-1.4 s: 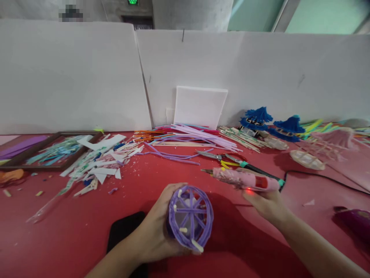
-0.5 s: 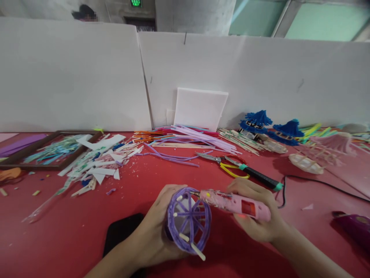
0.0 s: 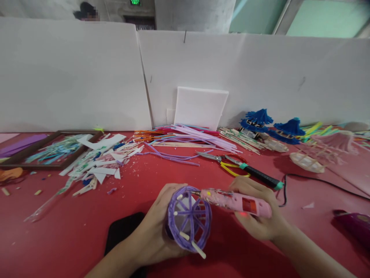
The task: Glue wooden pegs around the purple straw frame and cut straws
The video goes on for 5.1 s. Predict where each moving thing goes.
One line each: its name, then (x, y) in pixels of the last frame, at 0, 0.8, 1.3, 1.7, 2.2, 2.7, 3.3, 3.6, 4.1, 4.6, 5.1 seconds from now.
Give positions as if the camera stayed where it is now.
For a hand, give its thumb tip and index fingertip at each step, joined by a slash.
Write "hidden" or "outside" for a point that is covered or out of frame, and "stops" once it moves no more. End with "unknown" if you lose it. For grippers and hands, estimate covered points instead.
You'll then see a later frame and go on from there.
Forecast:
purple round straw frame: (189, 219) (198, 243) (204, 248) (204, 249) (199, 234) (199, 235) (199, 236) stops
pink hot glue gun: (236, 203) (223, 185) (229, 184) stops
short wooden peg: hidden (176, 188) (176, 188) (178, 183) (201, 177) (195, 199) stops
left hand: (199, 255)/(191, 190) outside/(203, 214) outside/(205, 212) outside/(202, 206) outside/(197, 200) outside/(199, 202) outside/(199, 200) outside/(199, 201) outside/(200, 204) outside/(200, 206) outside/(200, 205)
right hand: (236, 205)/(237, 207) (243, 188)/(221, 176) (179, 187)/(174, 183) (181, 182)/(175, 181) (203, 178)/(201, 177) (197, 197)/(194, 196) (198, 200)/(195, 200) (199, 200)/(196, 199) (197, 202)/(196, 203) (197, 202)/(195, 204) (198, 201)/(195, 196)

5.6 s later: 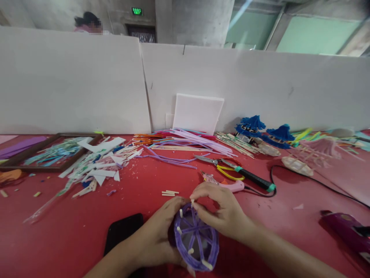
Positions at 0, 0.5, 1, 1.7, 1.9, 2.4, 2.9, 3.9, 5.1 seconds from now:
right hand: (196, 203)/(190, 202) (197, 203)/(193, 203) (199, 203)/(197, 202) (198, 200)/(199, 198) (197, 202)/(198, 199) (200, 201)/(201, 199) (198, 204)/(195, 204) (198, 203)/(195, 203) (196, 203)/(191, 200)

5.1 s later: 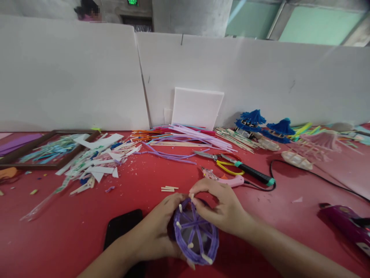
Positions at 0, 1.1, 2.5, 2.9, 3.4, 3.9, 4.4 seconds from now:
purple round straw frame: (196, 232) (196, 227) (192, 218) (192, 218) (192, 219) (193, 219) (201, 235)
pink hot glue gun: (224, 181) (223, 183) (234, 201) (234, 201) (233, 200) (246, 199) (219, 179)
short wooden peg: (192, 198) (186, 200) (185, 196) (185, 195) (185, 196) (185, 196) (191, 205)
left hand: (198, 274)/(196, 203) outside/(184, 184) (185, 242)/(199, 199) (185, 242)/(199, 199) (185, 242)/(198, 198) (184, 244)/(198, 200) (191, 271)/(202, 210)
right hand: (195, 199)/(190, 196) (236, 189)/(222, 178) (233, 205)/(227, 198) (233, 203)/(230, 200) (233, 204)/(232, 200) (239, 196)/(232, 190) (227, 176)/(211, 167)

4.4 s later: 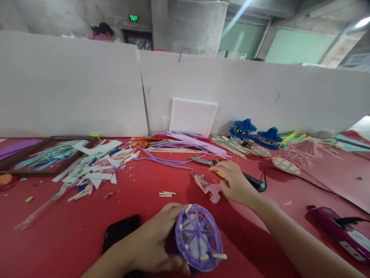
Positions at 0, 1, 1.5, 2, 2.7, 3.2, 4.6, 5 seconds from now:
purple round straw frame: (198, 237) (199, 239) (200, 237) (200, 237) (199, 241) (200, 240) (207, 246) (202, 245)
short wooden peg: (188, 208) (188, 209) (189, 208) (189, 208) (186, 210) (186, 211) (189, 226) (184, 224)
short wooden peg: (169, 192) (187, 191) (197, 190) (197, 195) (196, 203) (199, 203) (196, 196) (198, 187)
left hand: (189, 273)/(199, 213) outside/(192, 206) (181, 275)/(188, 200) (155, 236)/(187, 205) (183, 207)/(183, 214) (182, 208)/(182, 215) (189, 229)/(195, 218) (185, 225)/(194, 223)
right hand: (222, 180)/(207, 172) (170, 181)/(166, 180) (198, 188)/(194, 185) (196, 195)/(191, 196) (187, 209)/(182, 213) (187, 209)/(183, 213) (199, 193)/(198, 196) (201, 188)/(195, 185)

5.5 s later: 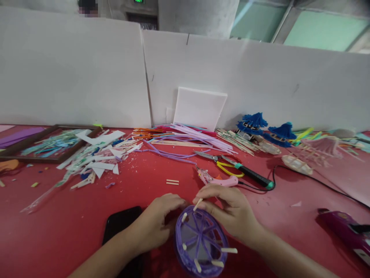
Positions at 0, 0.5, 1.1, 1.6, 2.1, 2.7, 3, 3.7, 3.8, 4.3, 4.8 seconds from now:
left hand: (181, 218)/(190, 221) (183, 215)/(192, 214) (184, 214)/(191, 213) (185, 213)/(187, 216) (185, 213)/(187, 215) (185, 212)/(188, 213) (185, 214)/(188, 214) (178, 212)/(189, 205) (175, 207)/(186, 205) (186, 221)/(187, 208) (184, 221)/(185, 207)
right hand: (198, 202)/(196, 202) (197, 208)/(192, 208) (197, 209)/(192, 208) (195, 209)/(190, 209) (197, 209)/(190, 210) (198, 211)/(191, 211) (198, 211)/(191, 211) (198, 210)/(191, 209) (199, 210)/(191, 205) (199, 211)/(192, 210) (198, 212)/(190, 208)

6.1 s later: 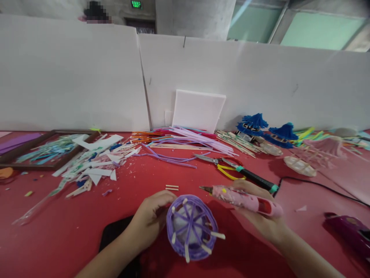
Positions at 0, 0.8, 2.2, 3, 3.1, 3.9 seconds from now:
purple round straw frame: (191, 227) (195, 229) (195, 228) (196, 229) (196, 237) (200, 242)
pink hot glue gun: (245, 201) (245, 208) (242, 207) (250, 191) (237, 185) (231, 190)
short wooden peg: (173, 209) (182, 213) (183, 214) (180, 214) (179, 220) (181, 224)
short wooden peg: (185, 202) (193, 203) (192, 203) (191, 203) (190, 209) (191, 212)
left hand: (179, 208)/(182, 215) (182, 209)/(187, 216) (181, 209)/(187, 213) (182, 214)/(187, 221) (182, 217)/(185, 227) (179, 229)/(185, 235)
right hand: (235, 200)/(230, 195) (242, 211)/(238, 207) (242, 211)/(243, 212) (241, 198)/(235, 195) (236, 194)/(228, 187) (169, 188)/(170, 186)

